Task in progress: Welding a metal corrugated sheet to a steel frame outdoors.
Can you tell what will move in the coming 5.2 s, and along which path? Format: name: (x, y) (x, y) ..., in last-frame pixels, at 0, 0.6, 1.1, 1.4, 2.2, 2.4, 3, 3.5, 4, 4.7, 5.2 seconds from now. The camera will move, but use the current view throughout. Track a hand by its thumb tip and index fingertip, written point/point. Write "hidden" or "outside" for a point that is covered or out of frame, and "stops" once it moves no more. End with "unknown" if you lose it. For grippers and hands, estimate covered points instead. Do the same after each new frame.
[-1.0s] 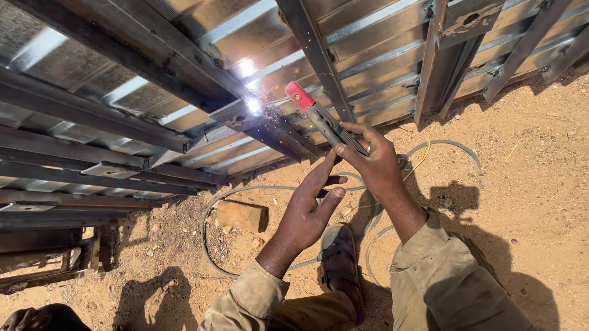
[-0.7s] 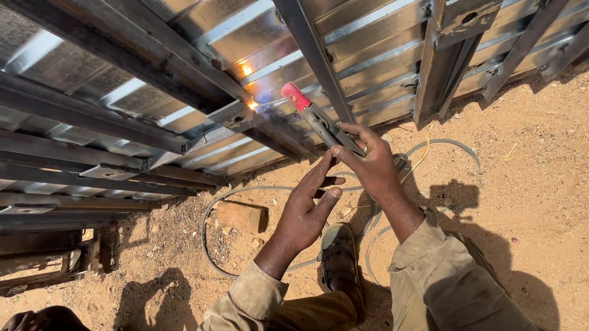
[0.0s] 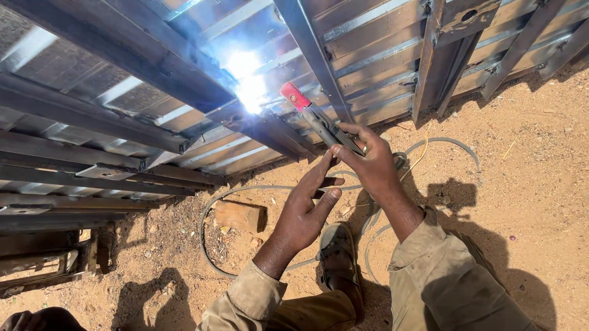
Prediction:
red and black electrode holder: (318, 120) (317, 121) (313, 124) (313, 125) (311, 127) (310, 127) stops
left hand: (341, 189)/(331, 149) (338, 189)/(327, 149) (336, 188)/(326, 151) (337, 189)/(327, 151) (331, 189)/(323, 152) (331, 190)/(323, 153) (329, 190)/(321, 154) (329, 189)/(322, 155) (326, 188)/(319, 156) (325, 187)/(319, 157) (321, 185)/(316, 160)
right hand: (334, 150)/(338, 128) (331, 148)/(335, 128) (330, 148)/(330, 135) (333, 148)/(331, 136) (328, 150)/(329, 136) (326, 151)/(328, 137) (324, 153)/(326, 137) (324, 154)/(328, 137) (323, 156)/(328, 136) (322, 158)/(328, 136) (319, 159)/(326, 136)

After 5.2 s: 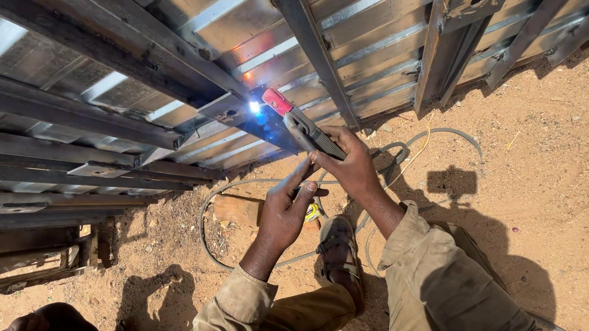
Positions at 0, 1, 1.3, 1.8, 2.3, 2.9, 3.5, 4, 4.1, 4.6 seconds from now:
left hand: (315, 181)/(310, 155) (306, 182)/(301, 160) (307, 183)/(301, 159) (306, 183)/(300, 157) (308, 184)/(300, 157) (308, 186)/(300, 158) (308, 187)/(298, 157) (308, 188)/(298, 158) (308, 188)/(298, 158) (309, 200)/(302, 171)
right hand: (313, 155)/(321, 131) (304, 159)/(316, 129) (305, 158)/(316, 130) (303, 157)/(315, 130) (303, 156)/(313, 132) (304, 157)/(314, 133) (300, 157)/(312, 131) (301, 157)/(313, 133) (301, 157)/(313, 133) (307, 156)/(308, 137)

